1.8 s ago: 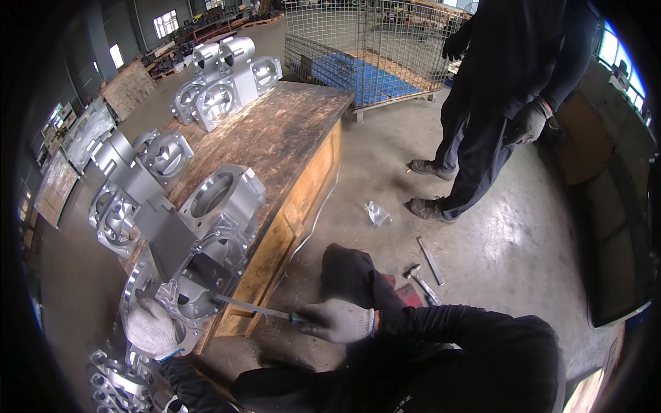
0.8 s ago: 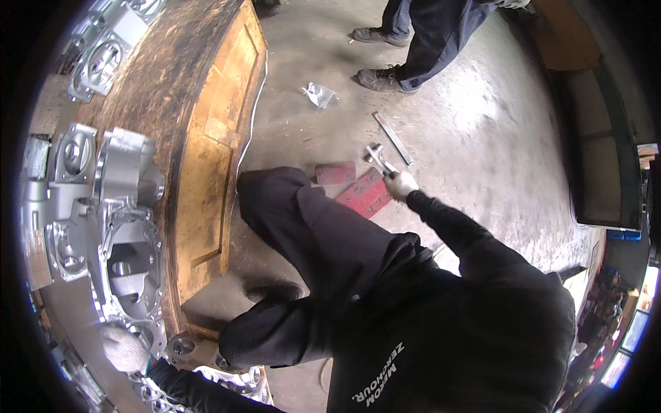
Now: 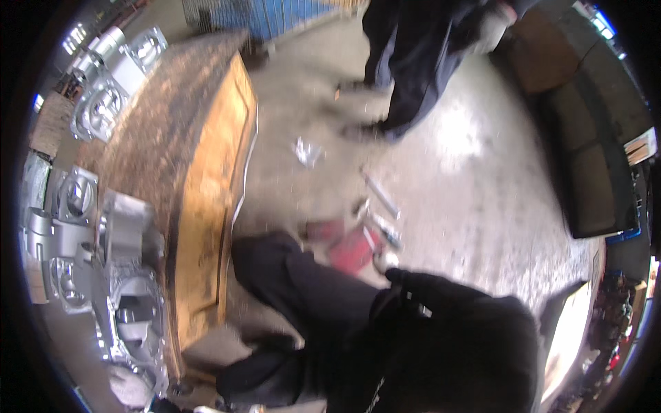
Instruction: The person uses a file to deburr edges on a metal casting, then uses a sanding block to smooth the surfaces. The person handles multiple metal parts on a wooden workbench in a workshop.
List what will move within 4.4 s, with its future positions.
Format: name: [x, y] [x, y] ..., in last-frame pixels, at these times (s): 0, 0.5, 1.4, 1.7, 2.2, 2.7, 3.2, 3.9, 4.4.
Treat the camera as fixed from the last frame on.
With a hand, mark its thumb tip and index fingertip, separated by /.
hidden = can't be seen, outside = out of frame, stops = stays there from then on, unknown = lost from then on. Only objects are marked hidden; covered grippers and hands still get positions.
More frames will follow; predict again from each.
metal file with green and black handle: [372, 245] [376, 235] [190, 332] [204, 345] [213, 329] [214, 329] [217, 342] stops
left hand: [112, 367]/[103, 367] [114, 340]/[113, 343] [111, 345]/[116, 353] [113, 348]/[121, 356] [113, 350]/[120, 362] [111, 349]/[111, 351] [115, 349]/[117, 354] stops
right hand: [374, 250]/[379, 248] [376, 241]/[379, 247] [237, 344]/[217, 328] [243, 352]/[229, 338] [247, 342]/[233, 325] [250, 344]/[240, 331] [248, 354]/[240, 343] [238, 355]/[234, 342] [242, 358]/[239, 345]

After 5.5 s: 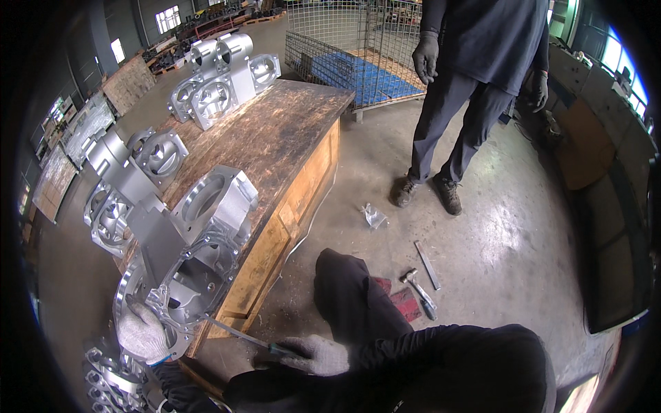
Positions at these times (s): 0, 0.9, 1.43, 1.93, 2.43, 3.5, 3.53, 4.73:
metal file with green and black handle: [256, 342] [253, 345] [251, 344] [267, 313] [286, 257] [300, 199] stops
left hand: [131, 300]/[127, 303] [132, 299]/[130, 306] [130, 298]/[126, 305] [127, 290]/[125, 297] [126, 297]/[118, 297] [130, 287]/[127, 293] [130, 286]/[127, 292] [143, 283]/[137, 292]
right hand: [282, 359]/[276, 353] [280, 361]/[271, 352] [281, 363]/[272, 353] [300, 342]/[289, 327] [298, 288]/[291, 267] [288, 218]/[290, 221] stops

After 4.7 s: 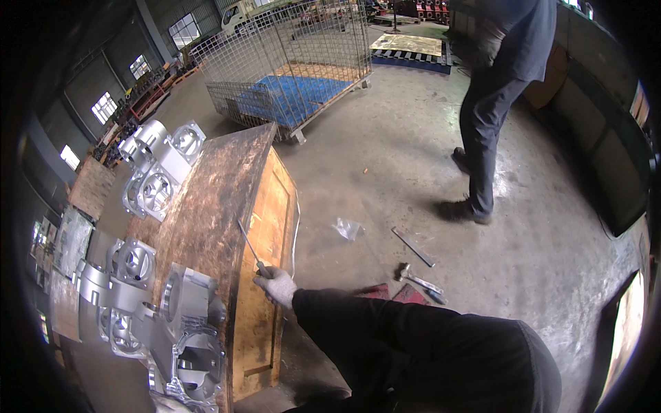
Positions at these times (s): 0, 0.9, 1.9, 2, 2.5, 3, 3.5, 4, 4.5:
metal file with green and black handle: [256, 257] [252, 259] [266, 250] [257, 258] [252, 255] [246, 265] [240, 277] [242, 274] [233, 290]
left hand: [165, 378]/[164, 385] [167, 379]/[165, 387] [164, 361]/[170, 372] [162, 359]/[164, 369] [172, 387]/[161, 392] outside outside outside outside
right hand: [252, 279]/[257, 279] [250, 281]/[254, 277] [256, 253]/[258, 248] [252, 261]/[252, 264] [251, 258]/[244, 260] [257, 290]/[257, 287] [245, 298]/[247, 292] [247, 294]/[249, 290] [251, 314]/[247, 304]

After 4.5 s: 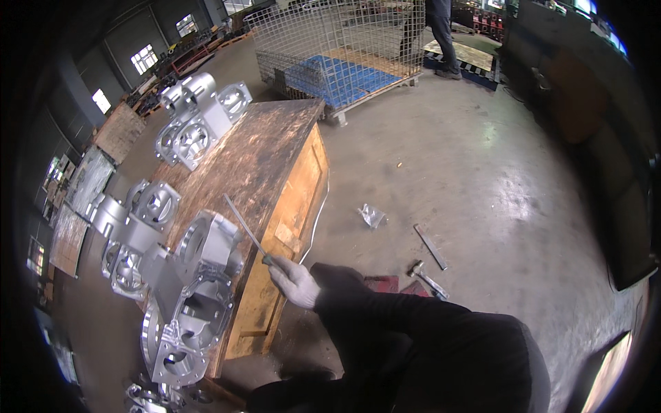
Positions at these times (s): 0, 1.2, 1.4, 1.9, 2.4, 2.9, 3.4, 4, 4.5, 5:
metal file with green and black handle: [258, 245] [242, 353] [225, 350] [198, 336] [214, 338] [213, 329] [229, 336] [213, 340] [206, 341] [204, 339]
left hand: outside [149, 325]/[145, 329] [142, 324]/[141, 334] [142, 325]/[152, 338] [151, 325]/[156, 336] [154, 323]/[161, 335] [203, 352]/[199, 349] [243, 356]/[224, 341] [215, 350]/[223, 338] [208, 352]/[215, 339]
right hand: [271, 271]/[268, 261] [255, 359]/[249, 352] [235, 352]/[232, 354] [206, 344]/[202, 350] [218, 344]/[204, 335] [232, 337]/[223, 331] [245, 345]/[233, 325] [228, 349]/[220, 345] [219, 349]/[212, 343] [216, 347]/[210, 343]

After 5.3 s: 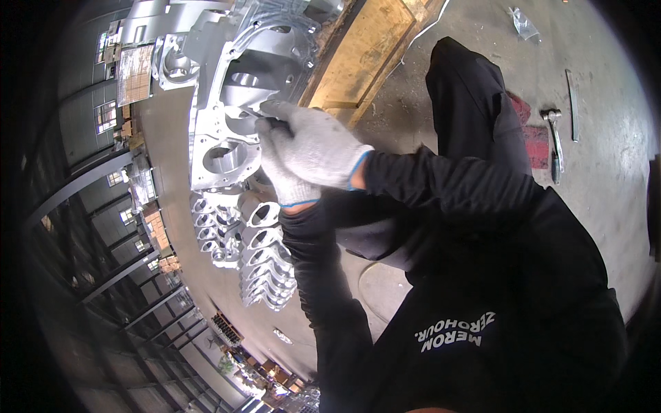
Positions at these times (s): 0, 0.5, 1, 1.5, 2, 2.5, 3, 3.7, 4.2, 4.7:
metal file with green and black handle: [268, 120] [269, 129] [269, 131] [321, 135] [275, 124] [242, 138] [251, 121] [274, 107] [356, 93] [329, 89]
left hand: [264, 132]/[283, 117] [270, 135]/[284, 117] [271, 136]/[293, 120] [313, 134]/[345, 130] [177, 139]/[182, 139] [173, 129]/[183, 139] [185, 135]/[187, 144] [193, 113]/[202, 121] [187, 112]/[199, 121] [191, 104]/[211, 117]
right hand: [266, 135]/[268, 122] [273, 142]/[266, 120] [279, 145]/[275, 127] [333, 151]/[324, 128] [286, 133]/[288, 122] [248, 135]/[246, 145] [251, 142]/[255, 146] [287, 125]/[274, 110] [401, 109]/[376, 81] [371, 103]/[356, 83]

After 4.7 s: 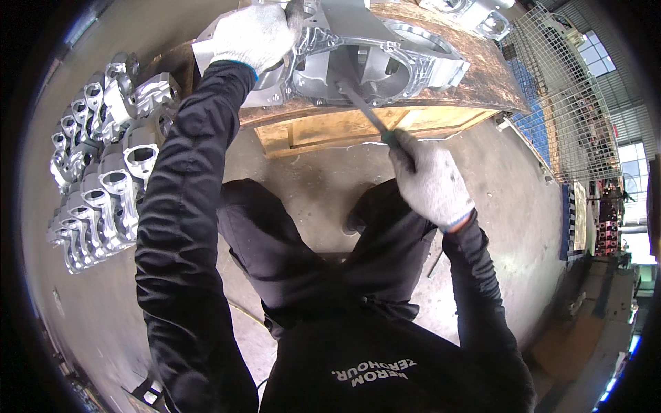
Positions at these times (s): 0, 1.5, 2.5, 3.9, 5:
metal file with green and black handle: [381, 128] [462, 135] [405, 123] [409, 131] [419, 113]
left hand: [300, 9]/[269, 30] [255, 16]/[237, 22] [214, 22]/[210, 26] [223, 16]/[212, 30] [206, 28]/[202, 35]
right hand: [399, 161]/[398, 143] [446, 165]/[451, 155] [402, 152]/[402, 150] [410, 155]/[416, 143] [416, 140]/[425, 129]

